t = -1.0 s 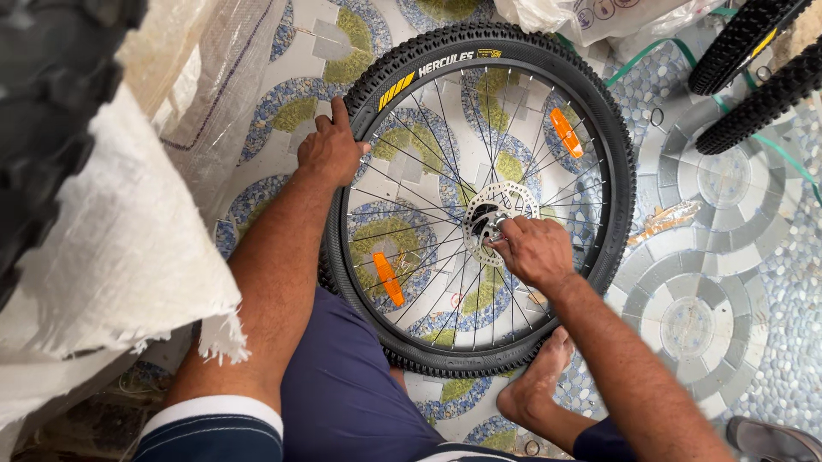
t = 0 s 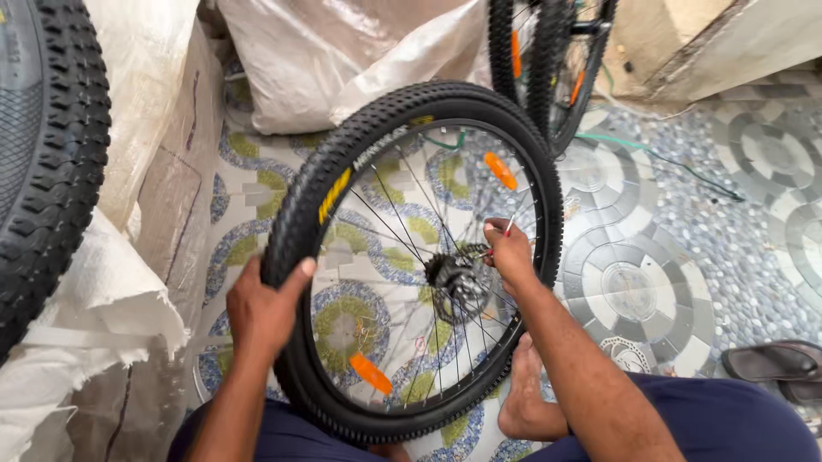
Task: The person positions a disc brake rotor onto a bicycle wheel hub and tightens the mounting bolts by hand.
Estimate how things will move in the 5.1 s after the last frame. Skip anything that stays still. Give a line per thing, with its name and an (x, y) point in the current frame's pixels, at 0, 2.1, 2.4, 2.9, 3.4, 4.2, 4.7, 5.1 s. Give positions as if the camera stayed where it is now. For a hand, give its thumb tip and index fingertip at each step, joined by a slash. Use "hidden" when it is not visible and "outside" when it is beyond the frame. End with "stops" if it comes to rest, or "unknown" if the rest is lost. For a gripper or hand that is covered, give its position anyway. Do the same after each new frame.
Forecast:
black bicycle wheel with fitted rotor: (419, 263) hidden (598, 143) stops
black Hercules bicycle wheel: (41, 167) (41, 167) (41, 167) (41, 167) outside outside (462, 154) (419, 322)
silver disc brake rotor: (624, 357) (622, 364) (606, 341) hidden hidden hidden hidden (507, 423)
red three-way hex wrench: (507, 231) hidden hidden hidden hidden hidden (568, 389) (568, 389)
right hand: (487, 228)/(487, 224) (582, 387)/(636, 363) (585, 337)/(634, 306) (551, 247)/(587, 210) unknown

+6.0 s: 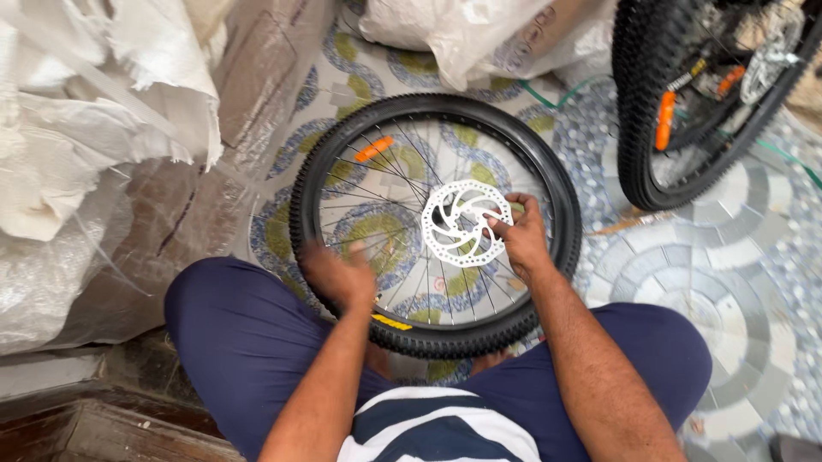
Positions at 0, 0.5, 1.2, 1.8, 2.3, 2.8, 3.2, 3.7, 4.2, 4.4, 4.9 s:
silver disc brake rotor: (467, 223) (426, 198) (433, 197) (416, 199) (429, 197) (437, 206) (417, 189) stops
left hand: (358, 248)/(319, 250) (397, 201)/(395, 192) (407, 217)/(395, 202) (385, 221)/(379, 215) (389, 212)/(378, 209) (426, 229)/(412, 217) (423, 224)/(403, 202) (422, 218)/(412, 212) stops
right hand: (490, 220)/(507, 197) (466, 215)/(465, 203) (503, 238)/(514, 214) (634, 401)/(647, 398) (599, 393)/(600, 389) (631, 219)/(635, 208) (456, 207)/(456, 200) (452, 205)/(450, 200) (446, 205)/(444, 201) stops

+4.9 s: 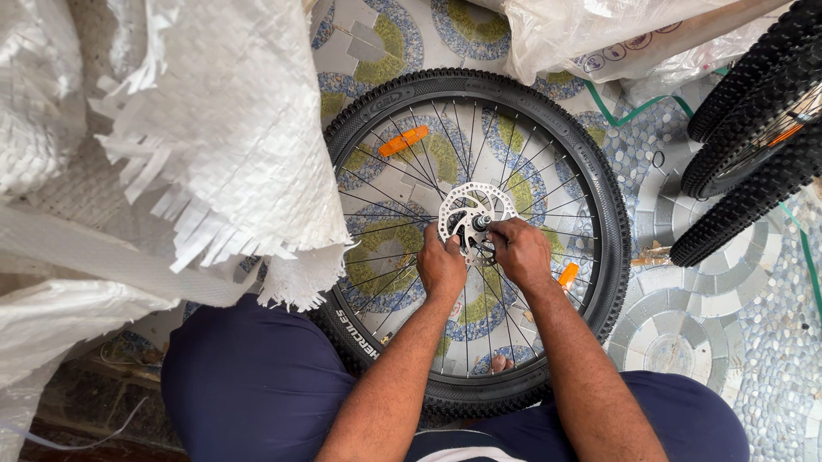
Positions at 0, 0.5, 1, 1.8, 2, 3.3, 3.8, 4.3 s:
left hand: (455, 240)/(443, 227) (454, 240)/(443, 227) (453, 240)/(443, 228) (453, 240)/(441, 227) (452, 240)/(440, 227) (398, 231)/(363, 212) (397, 228)/(373, 213) (402, 230)/(383, 217)
right hand: (490, 237)/(489, 230) (484, 238)/(492, 233) (480, 235)/(493, 234) (484, 236)/(491, 230) (484, 233)/(497, 234) (566, 436)/(573, 435) (537, 436)/(539, 431) (519, 433)/(522, 429)

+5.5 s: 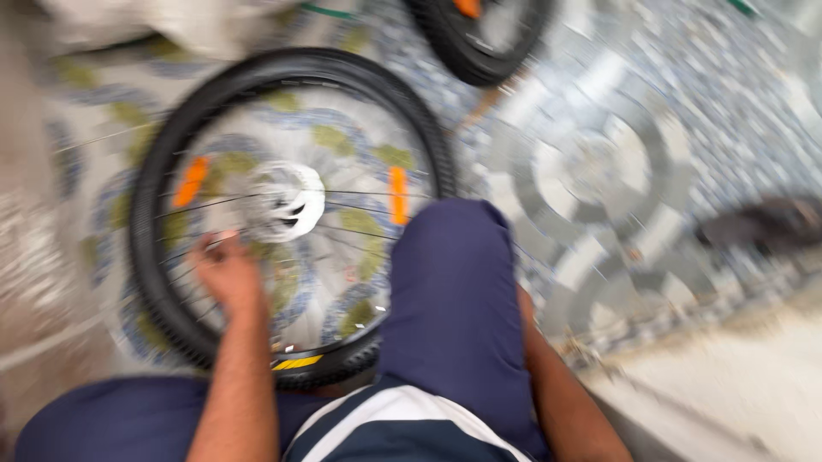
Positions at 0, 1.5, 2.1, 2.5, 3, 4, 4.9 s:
black Hercules bicycle wheel: (293, 218) (293, 218) (293, 218) (293, 218) (293, 218) (328, 218) (334, 223)
left hand: (232, 232)/(216, 232) (259, 234)/(284, 230) (260, 233)/(286, 229) (260, 233)/(283, 230) (261, 234)/(282, 230) (280, 242)/(283, 231) (307, 225)/(325, 236)
right hand: (513, 303)/(515, 300) (311, 183)/(306, 177) (311, 184)/(315, 179) (306, 187)/(311, 179) (306, 188)/(318, 178) (365, 190)/(388, 162) (324, 253)/(329, 231)

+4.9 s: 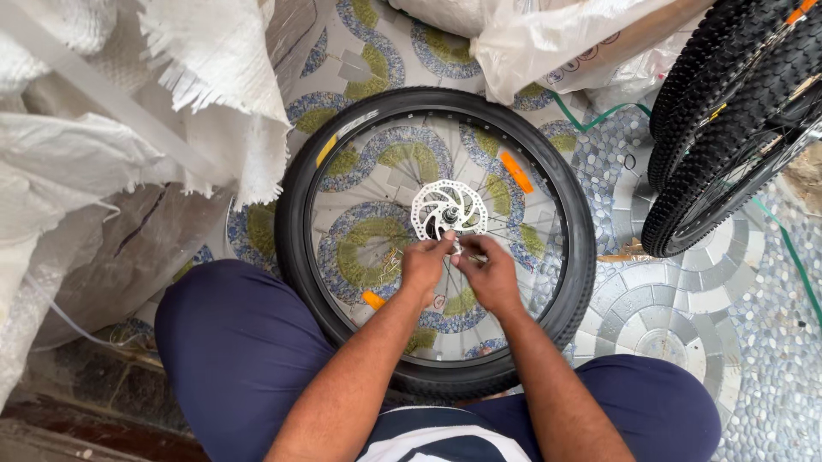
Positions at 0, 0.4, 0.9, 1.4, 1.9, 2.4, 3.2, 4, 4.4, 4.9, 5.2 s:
small rotor bolt: hidden (454, 242) (456, 220) (455, 220) (457, 221) (455, 221) (456, 222) (461, 223) (461, 225) hidden hidden
left hand: (447, 233)/(448, 250) (445, 225)/(450, 253) (401, 209)/(391, 219) (418, 215)/(414, 223) (419, 219)/(417, 222) (418, 217)/(414, 219) (417, 216)/(412, 218) (431, 213)/(436, 201) (431, 207)/(433, 210) (446, 202)/(452, 222) (430, 198)/(448, 227)
right hand: (452, 263)/(462, 250) (457, 248)/(459, 238) (464, 223)/(457, 217) (460, 222)/(458, 219) (456, 221)/(465, 220) (460, 221)/(468, 222) (459, 223)/(468, 224) (462, 224)/(469, 224) (461, 224)/(473, 226) (444, 217)/(447, 209) (460, 214)/(463, 208)

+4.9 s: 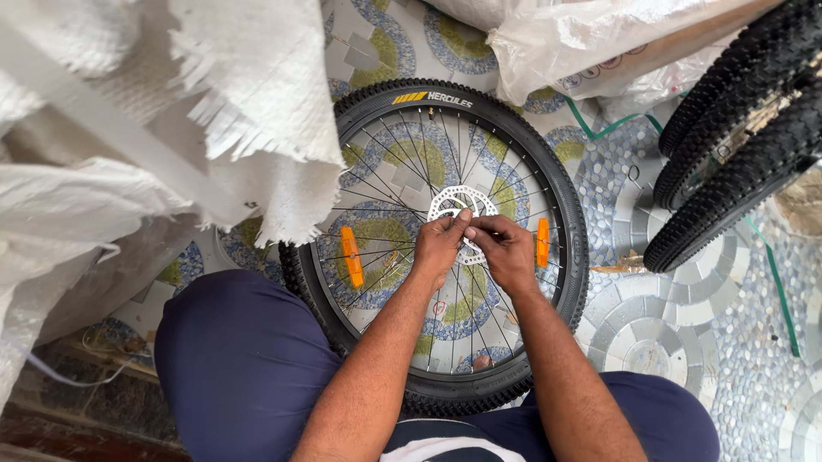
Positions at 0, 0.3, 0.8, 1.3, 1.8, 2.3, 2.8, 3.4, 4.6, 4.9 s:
black Hercules bicycle wheel: (434, 246) (434, 246) (434, 246) (434, 246) (434, 246) (434, 246) (434, 246) (436, 245) (441, 262) (441, 262)
left hand: (467, 214)/(469, 235) (450, 207)/(464, 239) (419, 204)/(438, 226) (421, 204)/(438, 225) (421, 204)/(438, 225) (430, 217)/(434, 208) (437, 212)/(444, 210) (429, 205)/(438, 212) (492, 232)/(487, 254) (462, 221)/(467, 236)
right hand: (466, 232)/(469, 223) (481, 228)/(484, 221) (483, 229)/(483, 223) (480, 230)/(485, 227) (484, 229)/(486, 222) (480, 230)/(488, 226) (479, 230)/(486, 226) (497, 256)/(515, 257) (490, 253)/(494, 241) (491, 242)/(495, 234)

